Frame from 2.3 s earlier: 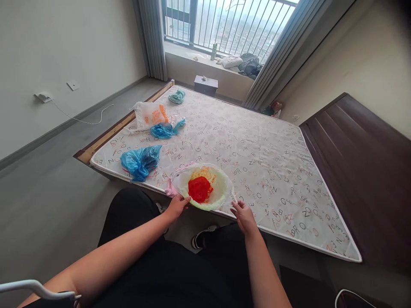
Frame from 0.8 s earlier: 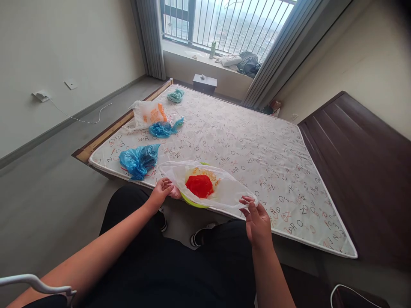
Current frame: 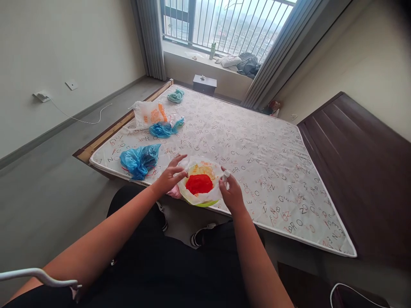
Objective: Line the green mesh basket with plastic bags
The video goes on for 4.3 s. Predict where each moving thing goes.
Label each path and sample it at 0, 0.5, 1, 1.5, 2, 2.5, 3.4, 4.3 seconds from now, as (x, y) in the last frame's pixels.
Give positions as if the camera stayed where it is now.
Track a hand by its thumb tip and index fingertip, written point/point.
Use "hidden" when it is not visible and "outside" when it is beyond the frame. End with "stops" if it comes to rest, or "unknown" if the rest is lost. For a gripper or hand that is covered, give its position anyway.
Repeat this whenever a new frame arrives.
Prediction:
white plastic bag with red contents: (200, 183) (203, 190) (201, 189) (200, 195) (201, 191) (199, 189) stops
left hand: (188, 173)/(186, 177) (201, 186)/(203, 179) (200, 184)/(204, 177) (201, 186)/(205, 180) (204, 188)/(202, 190) (200, 183)/(198, 183) (197, 191)/(202, 194) (182, 190)/(185, 193)
right hand: (220, 181)/(219, 170) (210, 174)/(207, 173) (205, 176)/(202, 176) (193, 183)/(191, 187) (205, 180)/(200, 175) (200, 183)/(202, 185) (199, 192)/(194, 183) (235, 181)/(238, 184)

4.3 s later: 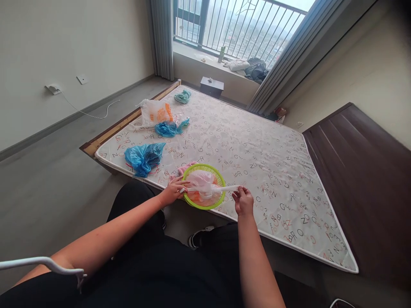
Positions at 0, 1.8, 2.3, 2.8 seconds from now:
white plastic bag with red contents: (203, 187) (170, 155) stops
pink cloth: (180, 174) (176, 186) (185, 195) (205, 214)
left hand: (185, 190)/(187, 193) (175, 198)/(178, 184) unknown
right hand: (239, 184)/(241, 188) (220, 219)/(221, 212) (220, 209)/(224, 202) (219, 204)/(219, 198)

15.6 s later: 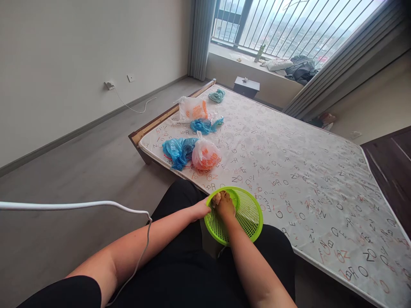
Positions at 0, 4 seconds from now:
pink cloth: (216, 199) (221, 174)
left hand: (215, 215)/(221, 198) (218, 205)/(217, 197)
right hand: (217, 203)/(221, 193) (238, 170)/(243, 165)

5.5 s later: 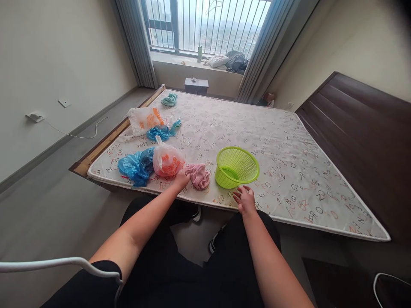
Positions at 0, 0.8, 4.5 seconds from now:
white plastic bag with red contents: (168, 161) (194, 216) hidden
left hand: (191, 174)/(189, 167) (183, 226)/(185, 223) unknown
right hand: (240, 186)/(244, 186) (191, 195)/(190, 190) unknown

